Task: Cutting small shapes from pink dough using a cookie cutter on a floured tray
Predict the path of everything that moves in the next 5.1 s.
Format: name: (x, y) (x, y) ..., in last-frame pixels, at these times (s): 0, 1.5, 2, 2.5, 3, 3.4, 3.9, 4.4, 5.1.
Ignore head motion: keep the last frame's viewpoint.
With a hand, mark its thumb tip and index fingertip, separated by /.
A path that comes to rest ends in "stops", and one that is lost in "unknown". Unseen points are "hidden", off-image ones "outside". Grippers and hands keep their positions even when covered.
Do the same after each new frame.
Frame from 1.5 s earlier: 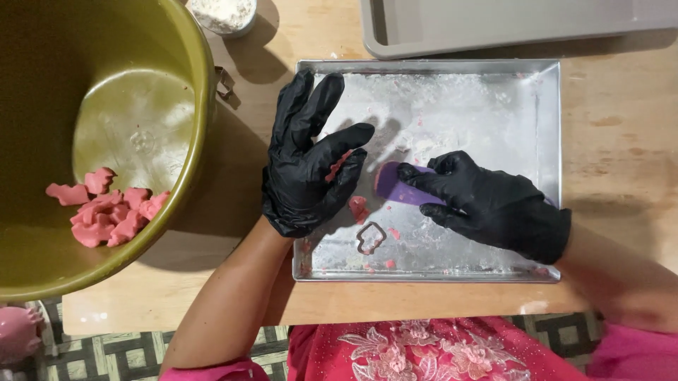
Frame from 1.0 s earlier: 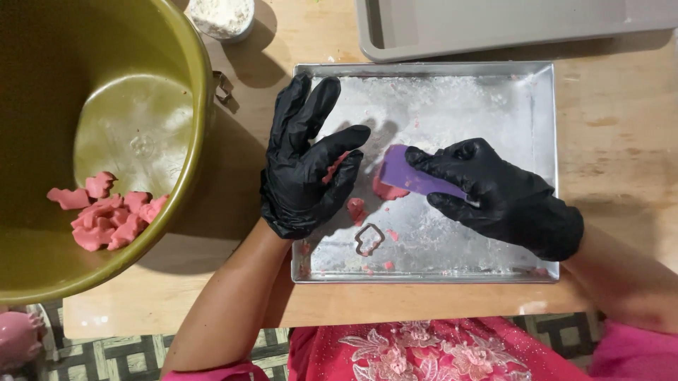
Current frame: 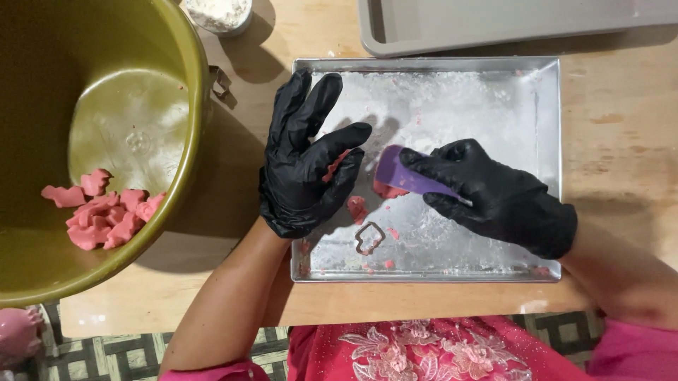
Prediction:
right hand: (432, 202)/(408, 153) (431, 212)/(397, 178) (439, 211)/(413, 176) (441, 211)/(414, 166) (427, 213)/(400, 173) (420, 213)/(394, 178) (424, 206)/(408, 169) (429, 196)/(411, 152) (433, 200)/(412, 153)

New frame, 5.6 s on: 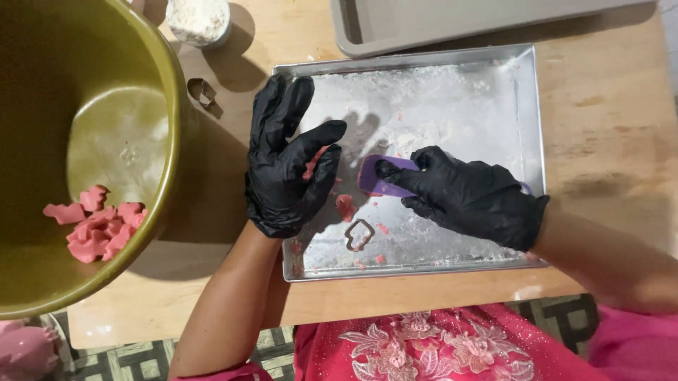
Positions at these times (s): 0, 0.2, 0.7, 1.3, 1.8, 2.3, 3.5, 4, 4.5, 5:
purple silicone spatula: (392, 181) (403, 173) (402, 179) (397, 182) (399, 181) (407, 157) (391, 182) (393, 182) (396, 224) (414, 227)
right hand: (413, 207)/(386, 171) (426, 197)/(400, 154) (421, 197)/(409, 163) (419, 206)/(390, 159) (420, 201)/(392, 157) (432, 178)/(406, 136) (414, 205)/(433, 182) (419, 207)/(391, 170) (424, 241)/(386, 209) (426, 228)/(407, 198)

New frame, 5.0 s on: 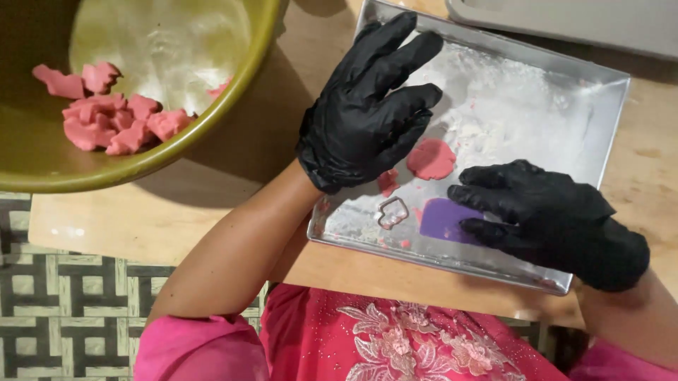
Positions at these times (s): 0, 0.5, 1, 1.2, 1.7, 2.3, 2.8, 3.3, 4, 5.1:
purple silicone spatula: (456, 222) (463, 222) (463, 222) (463, 222) (463, 222) (463, 222) (463, 222) (463, 222) (479, 170) (454, 159)
small metal cookie cutter: (392, 213) (379, 211) (428, 192) (436, 165) (428, 165) (425, 166) (432, 165) stops
left hand: (420, 115)/(433, 93) (418, 117)/(428, 97) (419, 114)/(439, 91) (421, 116)/(443, 88) (421, 118)/(440, 89) (423, 123)/(441, 90) (420, 113)/(442, 90) (413, 113)/(446, 88) (418, 116)/(445, 89) (420, 115)/(439, 90)
right hand: (468, 227)/(457, 191) (395, 221)/(364, 214) (450, 186)/(423, 161) (456, 167)/(439, 133) (446, 167)/(435, 135) (447, 170)/(443, 134) (484, 221)/(470, 165) (482, 228)/(470, 183) (473, 207)/(476, 132) (452, 191)/(432, 158)

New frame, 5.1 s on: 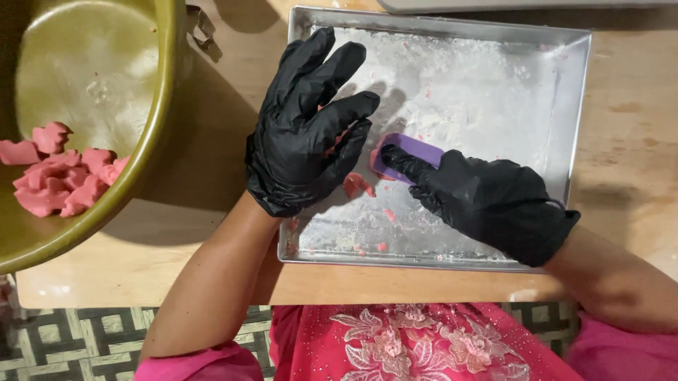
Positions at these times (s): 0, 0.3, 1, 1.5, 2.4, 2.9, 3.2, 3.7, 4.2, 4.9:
purple silicone spatula: (414, 156) (415, 158) (411, 229) stops
flattened pink dough piece: (376, 163) (376, 163) (376, 163) (376, 163) (376, 163) (376, 163) (376, 163) (376, 163) (376, 163) (395, 155)
right hand: (421, 187)/(391, 159) (424, 195)/(399, 148) (427, 208)/(417, 173) (438, 178)/(419, 140) (416, 205)/(394, 174) (419, 193)/(400, 171) (420, 190)/(405, 163) (437, 168)/(431, 132) (449, 166)/(420, 145) (431, 151)/(408, 124)

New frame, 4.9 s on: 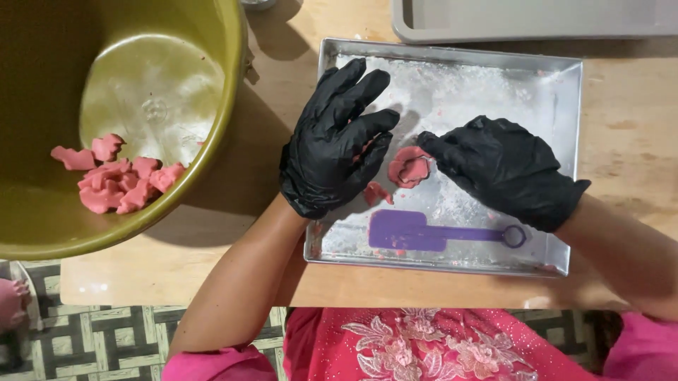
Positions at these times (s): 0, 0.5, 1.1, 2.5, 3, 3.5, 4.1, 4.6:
flattened pink dough piece: (409, 167) (407, 169) (407, 171) (406, 171) (395, 180) (393, 182) (415, 173) (415, 173)
right hand: (443, 160)/(422, 136) (415, 147)/(397, 178) (409, 151)/(407, 153) (409, 172)/(402, 185) (405, 161)/(398, 167) (411, 169)/(399, 176) (461, 172)/(426, 142) (455, 188)/(426, 149)

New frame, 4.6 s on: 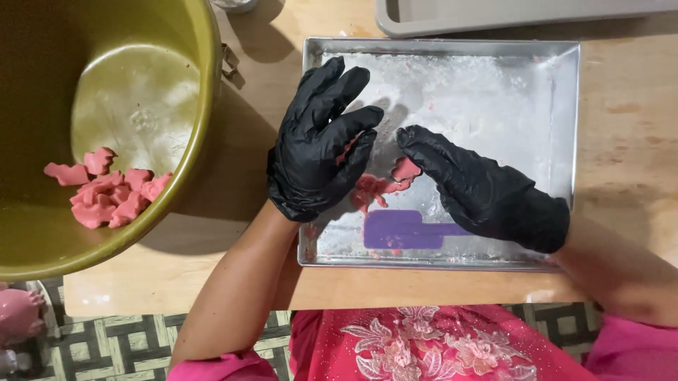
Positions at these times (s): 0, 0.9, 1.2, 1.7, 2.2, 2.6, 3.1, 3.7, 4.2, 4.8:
right hand: (446, 183)/(413, 145) (440, 204)/(409, 170) (442, 205)/(409, 166) (437, 210)/(407, 174) (444, 202)/(416, 161) (435, 204)/(411, 165) (433, 204)/(409, 164) (431, 204)/(405, 162) stops

